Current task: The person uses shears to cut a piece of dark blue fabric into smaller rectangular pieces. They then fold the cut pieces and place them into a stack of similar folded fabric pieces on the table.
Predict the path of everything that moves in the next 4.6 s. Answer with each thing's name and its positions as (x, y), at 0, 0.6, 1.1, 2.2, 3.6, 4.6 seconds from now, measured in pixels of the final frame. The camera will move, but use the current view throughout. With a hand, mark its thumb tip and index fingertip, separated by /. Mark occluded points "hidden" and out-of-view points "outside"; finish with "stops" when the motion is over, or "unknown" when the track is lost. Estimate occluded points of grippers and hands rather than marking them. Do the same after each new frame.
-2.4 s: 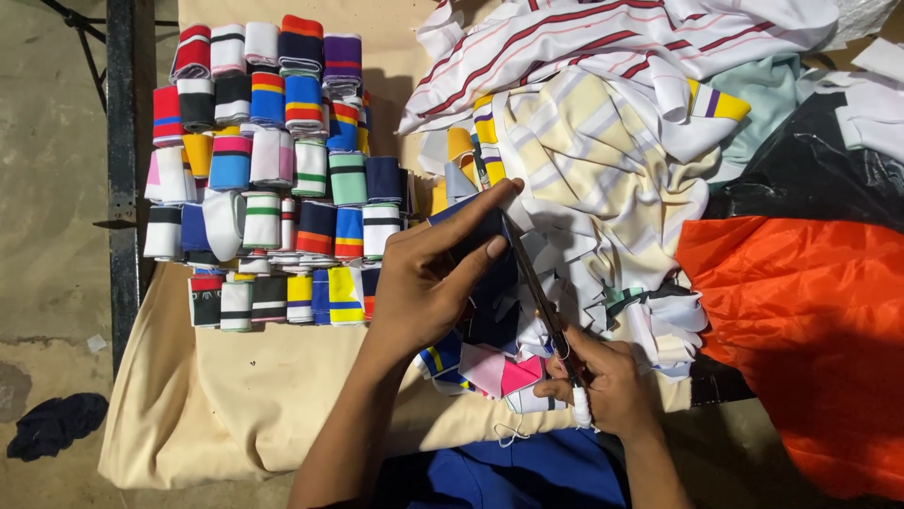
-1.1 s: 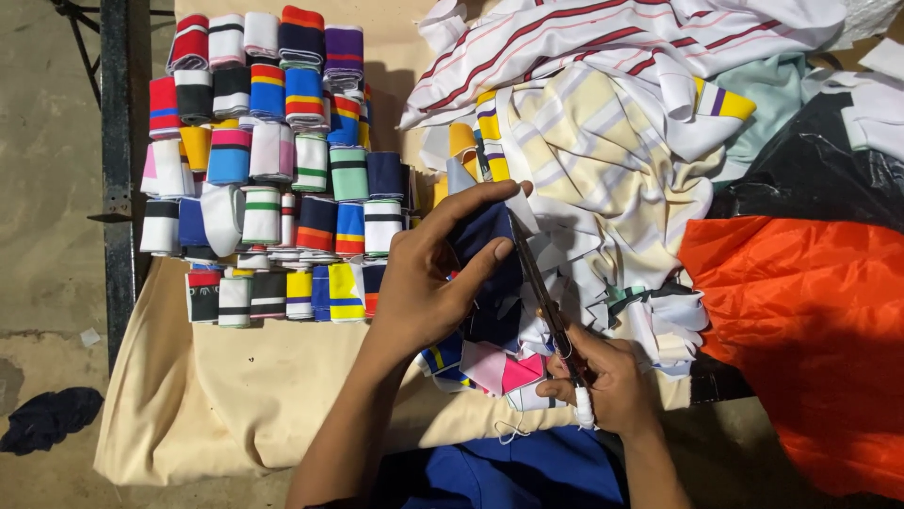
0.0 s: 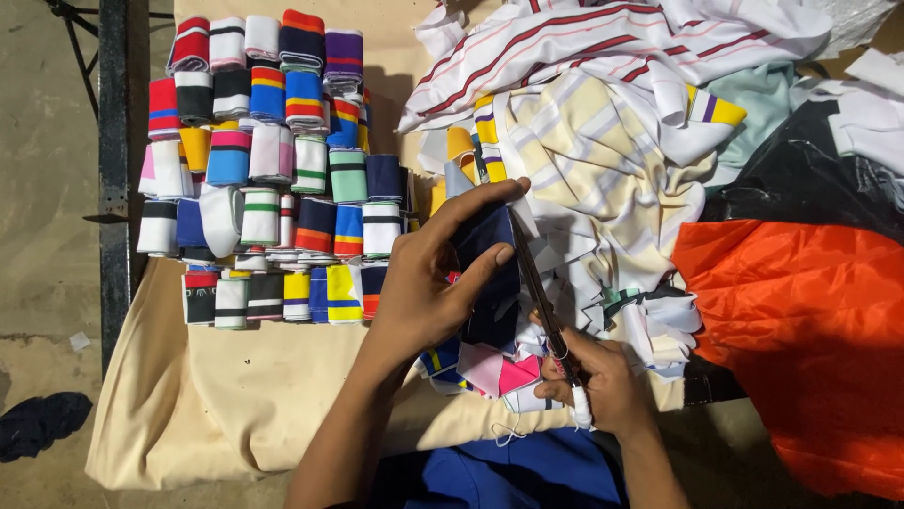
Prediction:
large metal shears: (551, 322) (551, 323) (550, 323) (551, 322) (574, 327) (546, 323)
dark blue fabric strip: (490, 269) (488, 269) (488, 266) (488, 267) (456, 247) (483, 261)
white fabric strip: (524, 215) (524, 220) (525, 221) (526, 223) (467, 167) (482, 176)
left hand: (508, 247)/(515, 190) (509, 250)/(514, 189) (508, 254)/(517, 193) (509, 256)/(518, 195) (467, 210)/(463, 174) (473, 229)/(489, 185)
right hand: (533, 388)/(538, 321) (533, 389)/(539, 314) (536, 394)/(540, 316) (531, 388)/(538, 319) (549, 396)/(558, 319) (531, 399)/(540, 334)

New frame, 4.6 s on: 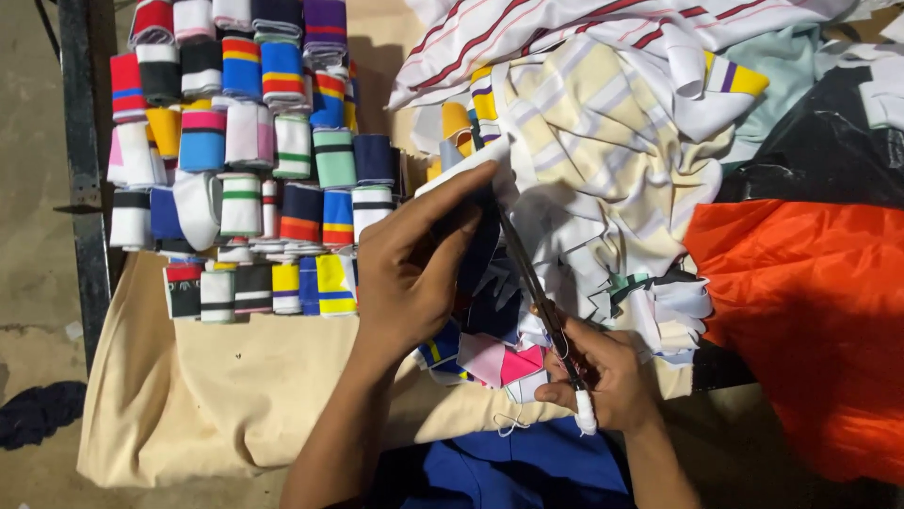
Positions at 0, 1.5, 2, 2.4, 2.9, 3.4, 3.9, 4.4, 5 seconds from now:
large metal shears: (548, 314) (558, 313) (561, 314) (561, 313) stops
dark blue fabric strip: (480, 254) (497, 235) (500, 231) (506, 226) (515, 226) (518, 228) (519, 231) (523, 232) (526, 233)
white fabric strip: (477, 160) (519, 171) (527, 170) (528, 171) (538, 170) (541, 169) (546, 168) (555, 178) (557, 175)
left hand: (469, 220)/(485, 171) (502, 227)/(495, 163) (507, 236)/(508, 171) (511, 232)/(507, 166) (517, 237)/(516, 172) (514, 240)/(523, 174) (516, 240)/(525, 176) (523, 244)/(536, 178) (525, 244)/(539, 177)
right hand: (533, 393)/(541, 325) (536, 384)/(551, 348) (539, 385)/(566, 364) (538, 389)/(562, 363) (540, 384)/(566, 365) (540, 380)/(549, 330) (540, 384)/(563, 363) (539, 379)/(557, 345) (542, 379)/(555, 342)

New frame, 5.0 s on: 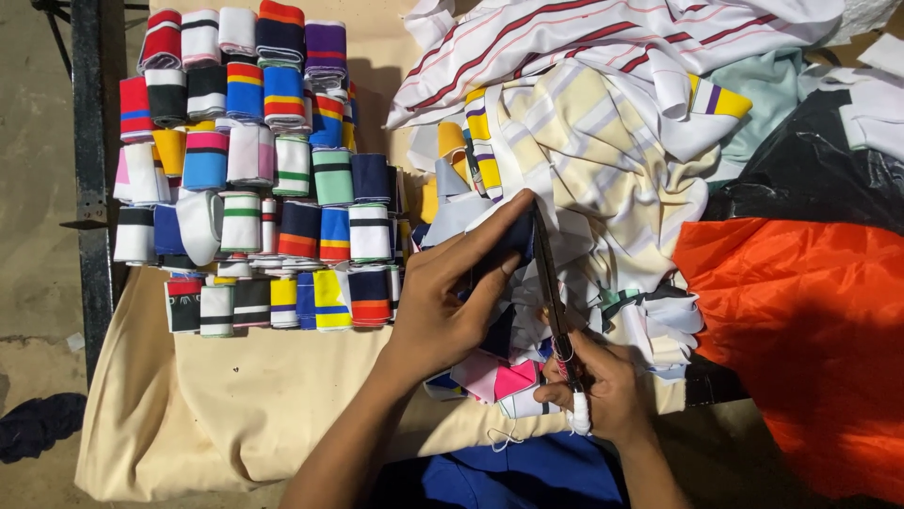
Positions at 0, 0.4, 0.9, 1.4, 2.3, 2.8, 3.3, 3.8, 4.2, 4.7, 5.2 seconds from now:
large metal shears: (558, 324) (558, 327) (556, 330) (559, 337) (621, 346) (604, 347) (600, 347) stops
dark blue fabric strip: (511, 250) (483, 244) (465, 257) (465, 283) (489, 301) (484, 294) (478, 311) stops
white fabric strip: (541, 195) (511, 173) (506, 214) (502, 234) (536, 248) (506, 242) (502, 256) (512, 267) (514, 275) stops
left hand: (511, 261)/(523, 197) (482, 246)/(494, 182) (485, 232)/(491, 195) (477, 228)/(494, 217) (518, 259)/(530, 243) (484, 259)/(515, 258) (495, 286)/(508, 266) (501, 293)/(515, 271) stops
right hand: (533, 394)/(547, 356) (537, 406)/(542, 318) (536, 408)/(542, 323) (544, 416)/(541, 327) (618, 434)/(622, 337) (620, 431)/(606, 340) stops

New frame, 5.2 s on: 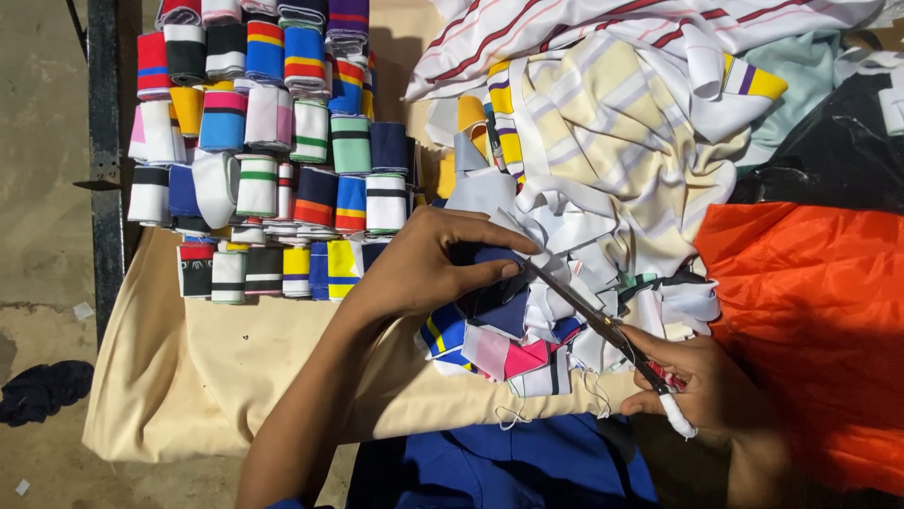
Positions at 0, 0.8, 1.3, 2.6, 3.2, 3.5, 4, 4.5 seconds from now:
white fabric strip: (534, 249) (529, 250) (529, 256) (543, 261) (545, 264) (546, 266) (549, 270) (560, 271)
left hand: (518, 271)/(536, 249) (522, 277)/(537, 252) (524, 280)/(538, 248) (532, 287)/(548, 253) (534, 289)/(552, 255) (538, 293)/(556, 257) (539, 297)/(558, 260) (546, 299)/(562, 267)

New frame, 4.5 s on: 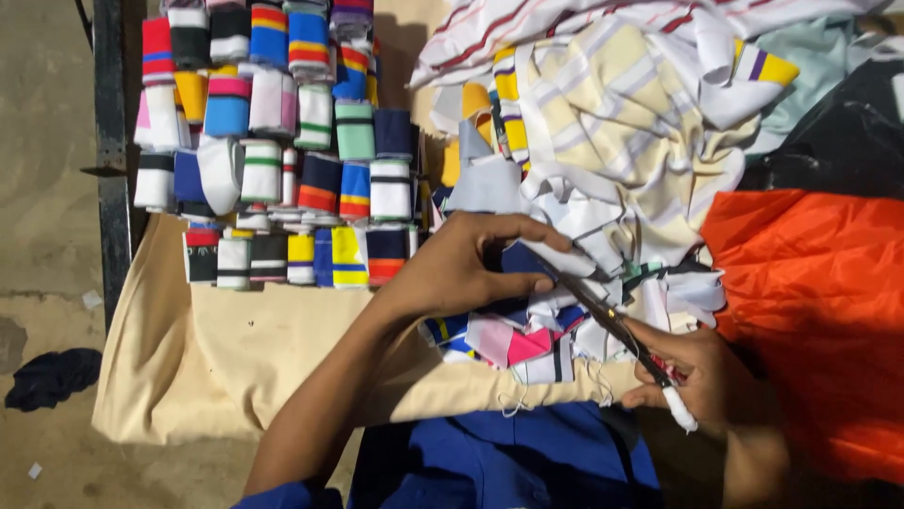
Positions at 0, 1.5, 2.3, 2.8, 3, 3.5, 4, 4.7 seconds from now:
large metal shears: (610, 320) (626, 248) (627, 248) (628, 254) (627, 251) stops
dark blue fabric strip: (517, 276) (511, 314) stops
white fabric strip: (565, 259) (551, 177) (618, 217) (633, 235) (631, 229) (605, 208) (713, 228) (776, 211)
left hand: (550, 287)/(567, 254) (525, 243)/(538, 163) (578, 275)/(609, 203) (588, 286)/(623, 219) (587, 278)/(620, 217) (567, 257)/(593, 192) (645, 310)/(690, 198) (510, 206)/(487, 123)
right hand: (623, 407)/(614, 319) (637, 327)/(638, 238) (633, 327)/(635, 257) (638, 334)/(612, 290) (654, 338)/(611, 288) (625, 354)/(645, 285) (591, 335)/(584, 266) outside

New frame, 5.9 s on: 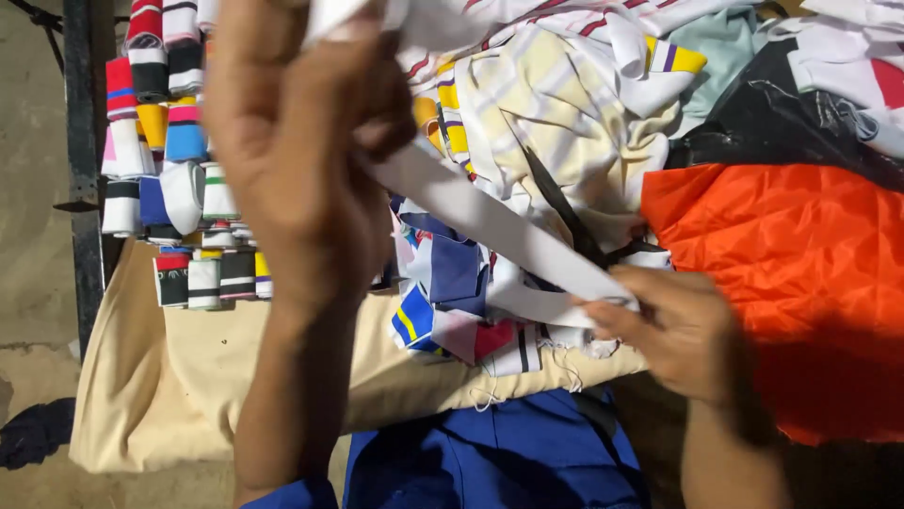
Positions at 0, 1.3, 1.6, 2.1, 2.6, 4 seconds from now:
dark blue fabric strip: (456, 267) (456, 267) (456, 267) (456, 267) (456, 267) (547, 275)
white fabric strip: (494, 226) (878, 182) outside outside hidden hidden
left hand: (362, 31)/(354, 1) outside outside unknown
right hand: (591, 314)/(584, 290) (846, 311)/(887, 148) outside outside outside (545, 305)/(539, 302)

